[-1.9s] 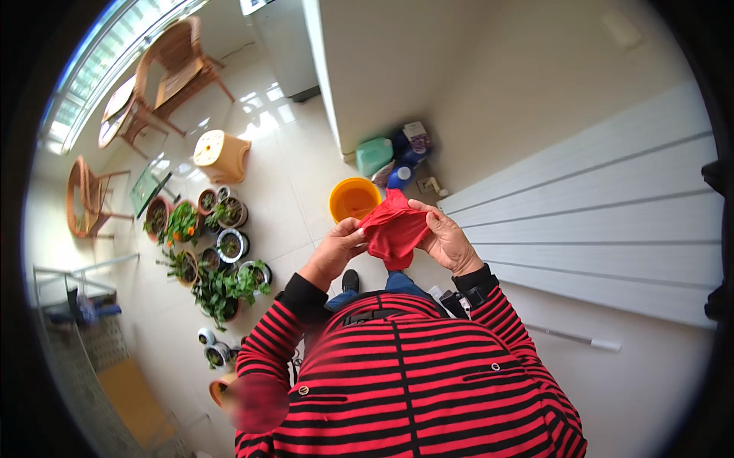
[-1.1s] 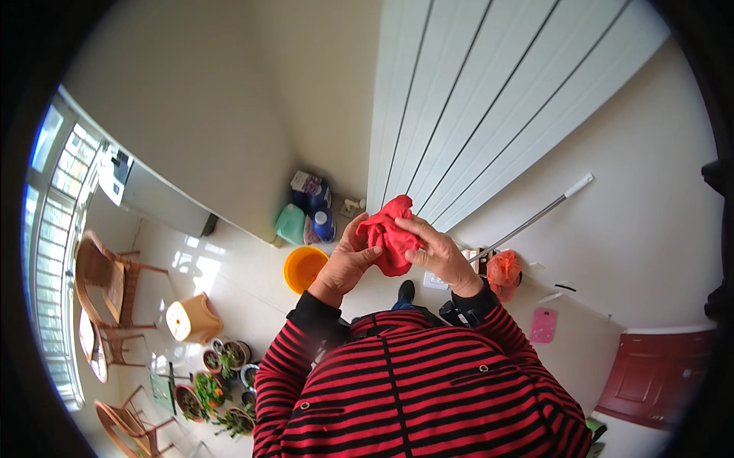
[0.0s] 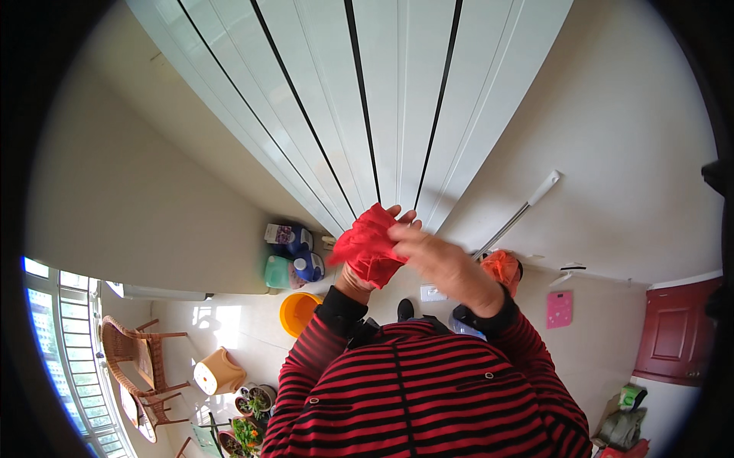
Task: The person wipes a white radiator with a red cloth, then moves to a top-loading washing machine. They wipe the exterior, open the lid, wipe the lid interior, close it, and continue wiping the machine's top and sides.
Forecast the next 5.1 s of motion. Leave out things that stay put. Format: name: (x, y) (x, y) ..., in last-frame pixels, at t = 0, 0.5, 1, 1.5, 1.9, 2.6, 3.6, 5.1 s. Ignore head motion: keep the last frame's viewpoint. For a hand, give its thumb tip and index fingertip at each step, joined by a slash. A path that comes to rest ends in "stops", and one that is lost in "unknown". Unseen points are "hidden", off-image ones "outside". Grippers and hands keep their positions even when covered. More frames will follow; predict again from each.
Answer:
red cloth: (370, 243) (384, 251) (421, 243) (391, 255) (354, 148) hidden hidden (417, 218)
left hand: (368, 216)/(399, 206) (397, 238)/(423, 218) (361, 227)/(365, 210) (380, 248)/(404, 220) (334, 122)/(348, 70) unknown
right hand: (412, 260)/(400, 246) (415, 240)/(417, 234) (431, 238)/(439, 239) (408, 240)/(416, 231) (451, 257)/(437, 249) (488, 279)/(480, 278) (471, 283)/(466, 285) (460, 331)/(458, 329)

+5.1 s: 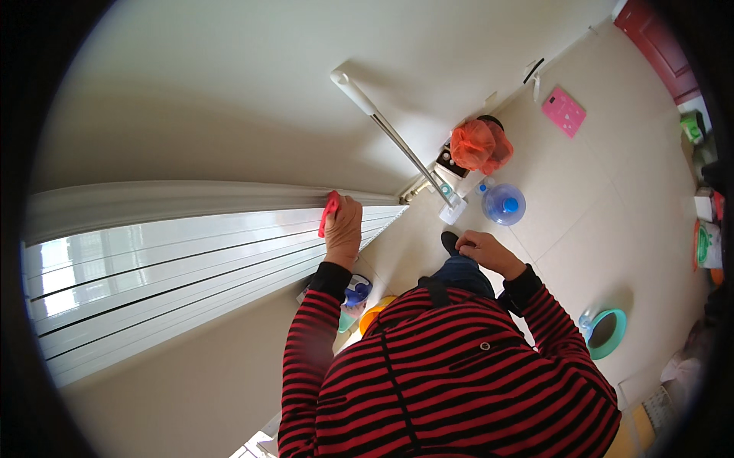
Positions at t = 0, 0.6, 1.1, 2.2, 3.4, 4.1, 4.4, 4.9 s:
red cloth: (329, 212) (406, 253) (394, 246) (324, 185) hidden (49, 177) (250, 180) (284, 192)
left hand: (349, 217)/(349, 204) (397, 245)/(404, 233) (375, 245)/(375, 228) (268, 274)/(235, 257) (265, 195)/(208, 194) (255, 204)/(189, 210) (250, 207)/(180, 215) (242, 210)/(166, 225)
right hand: (462, 249)/(460, 247) (420, 252)/(408, 241) (394, 244)/(385, 233) (323, 188)/(320, 174) unknown

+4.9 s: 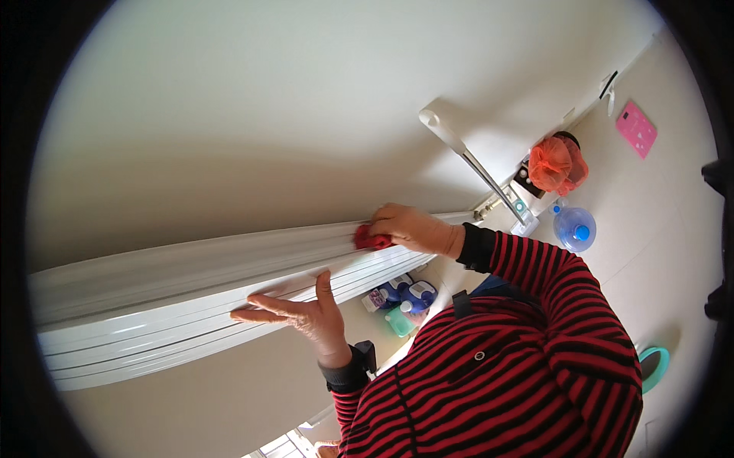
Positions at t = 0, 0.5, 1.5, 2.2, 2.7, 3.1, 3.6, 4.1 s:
red cloth: (370, 237) (435, 214) (401, 218) (351, 278) (159, 286) (325, 301) (253, 305) (159, 317)
left hand: (327, 269)/(243, 295) (327, 273)/(241, 301) (335, 271)/(254, 297) (352, 292)/(297, 302) (364, 315)/(320, 314) (369, 330)/(336, 324) (377, 328)/(344, 322) (382, 331)/(354, 323)
right hand: (383, 240)/(374, 235) (434, 213)/(431, 209) (414, 218)/(401, 209) (363, 271)/(342, 270) (171, 273)/(140, 291) (331, 293)/(309, 298) (266, 298)/(243, 310) (163, 305)/(148, 327)

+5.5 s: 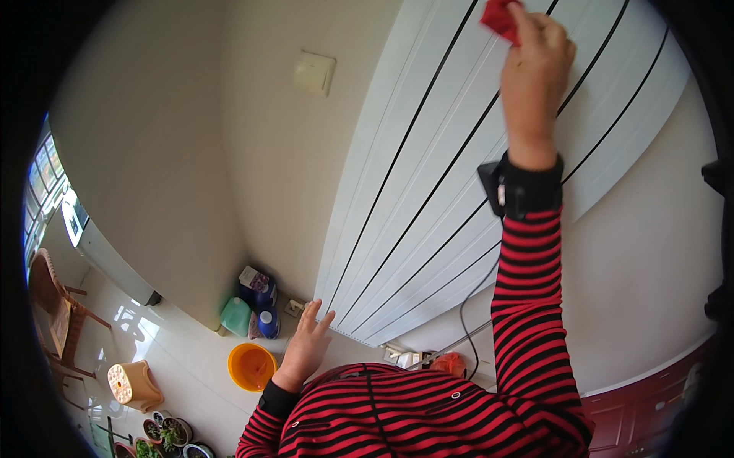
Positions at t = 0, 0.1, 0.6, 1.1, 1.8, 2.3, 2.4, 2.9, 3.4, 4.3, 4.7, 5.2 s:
red cloth: (500, 18) (469, 12) (344, 246) (347, 268) outside hidden outside (480, 76) hidden hidden (661, 35) (527, 194)
left hand: (327, 340)/(333, 315) (328, 341)/(334, 316) (321, 341)/(324, 312) (341, 266)/(349, 253) outside unknown
right hand: (473, 46)/(469, 26) (481, 15)/(494, 2) (350, 246)/(342, 238) (350, 259)/(343, 252) (491, 228)/(497, 215) (483, 229)/(485, 219) (483, 229)/(485, 219) (481, 231)/(483, 219) (475, 231)/(478, 219) (480, 231)/(481, 218) (479, 233)/(482, 218) (461, 261)/(460, 242)

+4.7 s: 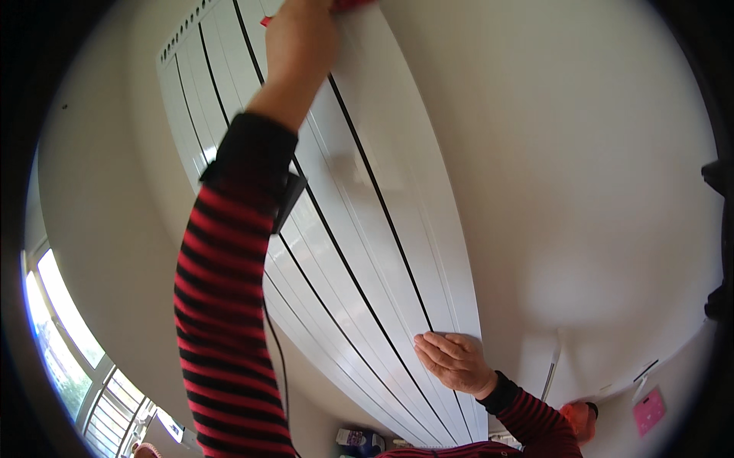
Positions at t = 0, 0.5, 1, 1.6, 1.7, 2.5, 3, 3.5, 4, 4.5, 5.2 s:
red cloth: (344, 5) (431, 307) (452, 364) (468, 411) (460, 420) outside outside outside outside outside outside
left hand: (332, 4)/outside (439, 326)/(464, 303) (453, 380)/(477, 365) (462, 425)/(483, 412) (459, 432)/(477, 422) outside outside outside outside outside outside
right hand: (427, 357)/(417, 347) (434, 382)/(422, 370) outside outside outside outside outside outside outside outside outside

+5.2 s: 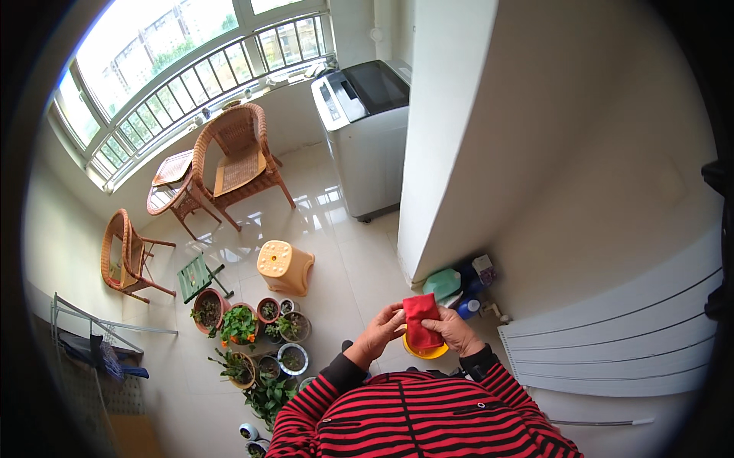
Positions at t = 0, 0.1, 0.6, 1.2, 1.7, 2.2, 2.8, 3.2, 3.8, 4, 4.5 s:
red cloth: (422, 321) (402, 316) (337, 267) (351, 156) (372, 97) (357, 125) (352, 123) (357, 107) (349, 115) (342, 102) (341, 98)
left hand: (402, 311)/(408, 305) (386, 300)/(390, 297) (320, 254)/(323, 255) (287, 179)/(293, 179) (265, 221)/(267, 223) (259, 198)/(262, 200) (270, 190)/(272, 192) (272, 185)/(274, 187) (280, 164)/(282, 166) (284, 110)/(289, 111) (274, 48)/(285, 39)
right hand: (422, 322)/(416, 307) (402, 319)/(396, 302) (339, 263)/(335, 259) (353, 158)/(353, 152) (377, 104)/(376, 94) (361, 133)/(357, 124) (353, 129)/(349, 121) (359, 111)/(357, 105) (352, 120)/(348, 115) (345, 106)/(340, 102) (346, 103)/(340, 97)

